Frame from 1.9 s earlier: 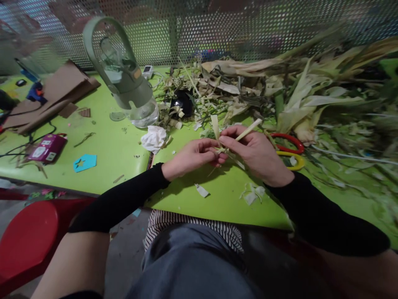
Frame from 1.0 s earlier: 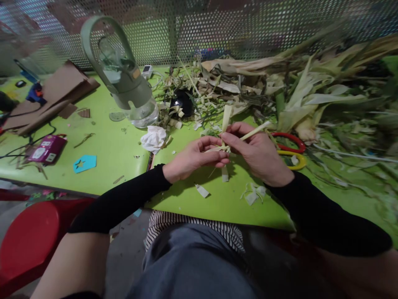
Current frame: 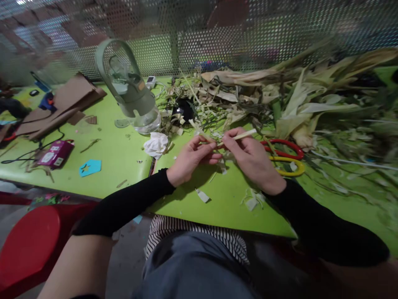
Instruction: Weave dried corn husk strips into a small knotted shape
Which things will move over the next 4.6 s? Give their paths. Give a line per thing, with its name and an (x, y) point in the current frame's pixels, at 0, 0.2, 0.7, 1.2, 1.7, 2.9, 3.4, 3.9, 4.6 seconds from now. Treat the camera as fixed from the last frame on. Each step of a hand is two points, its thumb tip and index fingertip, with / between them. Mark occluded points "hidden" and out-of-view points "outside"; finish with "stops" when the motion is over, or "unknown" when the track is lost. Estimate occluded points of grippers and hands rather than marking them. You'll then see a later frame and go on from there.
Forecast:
woven corn husk strips: (220, 145) (220, 145) (220, 146) (220, 146) (219, 147) (216, 133) (227, 137) (224, 137) (223, 140)
left hand: (217, 144)/(212, 145) (220, 147)/(215, 146) (220, 144)/(216, 148) (220, 144)/(215, 146) (220, 145)/(220, 144) (224, 122)/(223, 122) (232, 139)/(226, 138) (227, 136)/(221, 134) (226, 144)/(220, 148)
right hand: (219, 134)/(222, 143) (220, 133)/(220, 142) (215, 141)/(221, 146) (217, 138)/(223, 143) (216, 139)/(223, 139) (222, 145)/(209, 145) (233, 129)/(231, 131) (228, 132)/(228, 134) (222, 140)/(221, 140)

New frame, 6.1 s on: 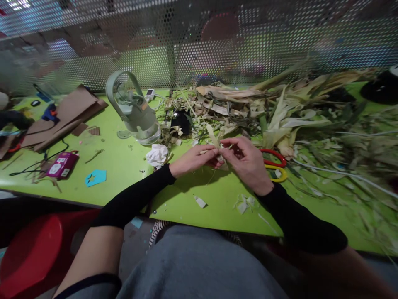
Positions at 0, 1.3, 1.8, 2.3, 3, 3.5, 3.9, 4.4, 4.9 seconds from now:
woven corn husk strips: (220, 152) (218, 159) (223, 162) (223, 160) (222, 161) (219, 161) (224, 159) (221, 160) (221, 157)
left hand: (225, 151)/(222, 159) (219, 163)/(218, 165) (220, 166)/(224, 162) (228, 160)/(222, 162) (222, 160)/(221, 165) (222, 153)/(215, 162) (225, 160)/(223, 160) (221, 160)/(225, 158) (222, 158)/(223, 157)
right hand: (219, 149)/(218, 146) (220, 155)/(221, 159) (226, 159)/(229, 163) (224, 157)/(226, 160) (225, 158)/(229, 162) (224, 158)/(226, 162) (226, 157)/(225, 162) (223, 156)/(224, 160) (224, 154)/(222, 157)

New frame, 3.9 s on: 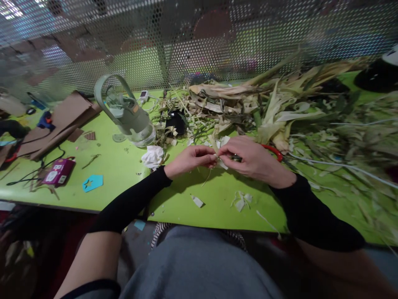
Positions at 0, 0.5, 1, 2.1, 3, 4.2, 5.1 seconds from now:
woven corn husk strips: (218, 157) (216, 158) (216, 155) (214, 149) (217, 151) (218, 149) (216, 148)
left hand: (219, 158)/(219, 158) (216, 158)/(220, 155) (217, 156)/(218, 155) (212, 150)/(216, 140) (217, 157)/(224, 150) (217, 157)/(220, 140) (225, 154)/(222, 153)
right hand: (221, 155)/(220, 160) (218, 154)/(219, 157) (218, 151)/(217, 155) (210, 150)/(210, 144) (219, 137)/(215, 144) (214, 148)/(218, 149) (216, 145)/(215, 142)

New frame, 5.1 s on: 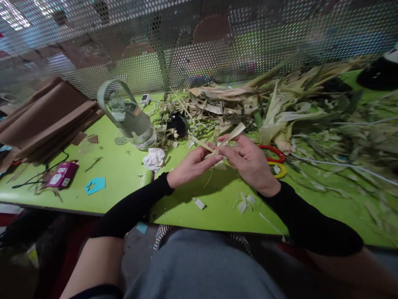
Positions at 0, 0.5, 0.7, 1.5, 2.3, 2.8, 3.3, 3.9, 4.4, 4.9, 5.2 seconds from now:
woven corn husk strips: (217, 150) (216, 154) (219, 155) (224, 170) (213, 149) (214, 149) (212, 144) (214, 149) (216, 144) (213, 148) (213, 149)
left hand: (226, 156)/(223, 155) (224, 160)/(216, 165) (226, 158)/(216, 166) (231, 168)/(226, 181) (211, 148)/(214, 149) (211, 151)/(216, 150) (210, 143)/(215, 143) (217, 150)/(213, 151) (212, 146)/(212, 146) (212, 147)/(209, 146) (217, 146)/(206, 148)
right hand: (217, 147)/(216, 144) (214, 149)/(215, 153) (221, 142)/(219, 149) (211, 151)/(217, 155) (208, 151)/(216, 159) (207, 160)/(221, 171) (217, 145)/(221, 145) (214, 149)/(223, 163) (233, 136)/(227, 149) (206, 152)/(217, 154) (206, 154)/(211, 152)

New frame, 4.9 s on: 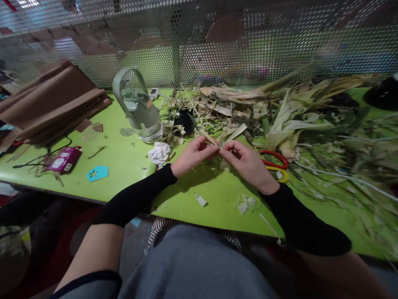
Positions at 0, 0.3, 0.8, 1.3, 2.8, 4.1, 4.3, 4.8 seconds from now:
left hand: (220, 146)/(216, 145) (225, 145)/(214, 147) (218, 146)/(211, 150) (230, 158)/(224, 155) (222, 151)/(220, 149) (226, 153)/(221, 156) (227, 152)/(221, 156) (222, 153)/(217, 156)
right hand: (215, 150)/(224, 154) (214, 153)/(217, 151) (217, 149)/(219, 153) (219, 146)/(221, 152) (224, 147)/(220, 148) (220, 148)/(222, 147) (221, 148)/(220, 150) (218, 152)/(218, 154)

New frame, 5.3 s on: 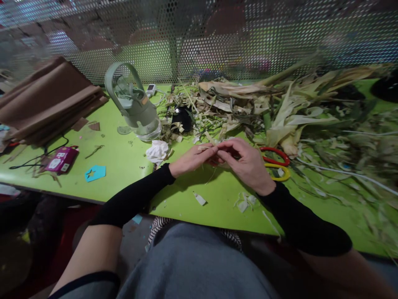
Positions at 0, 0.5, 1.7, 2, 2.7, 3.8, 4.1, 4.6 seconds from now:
woven corn husk strips: (216, 147) (221, 152) (222, 157) (221, 160) (220, 159) (219, 154) stops
left hand: (224, 149)/(221, 156) (222, 151)/(214, 160) (219, 163)/(224, 160) (219, 166)/(219, 162) (225, 165)/(220, 161) (223, 157)/(218, 158) (221, 159)/(219, 157) (225, 156)/(220, 156)
right hand: (217, 151)/(214, 149) (221, 147)/(222, 145) (224, 156)/(224, 159) (225, 159)/(227, 161) (222, 157)/(221, 158) (222, 151)/(219, 152) stops

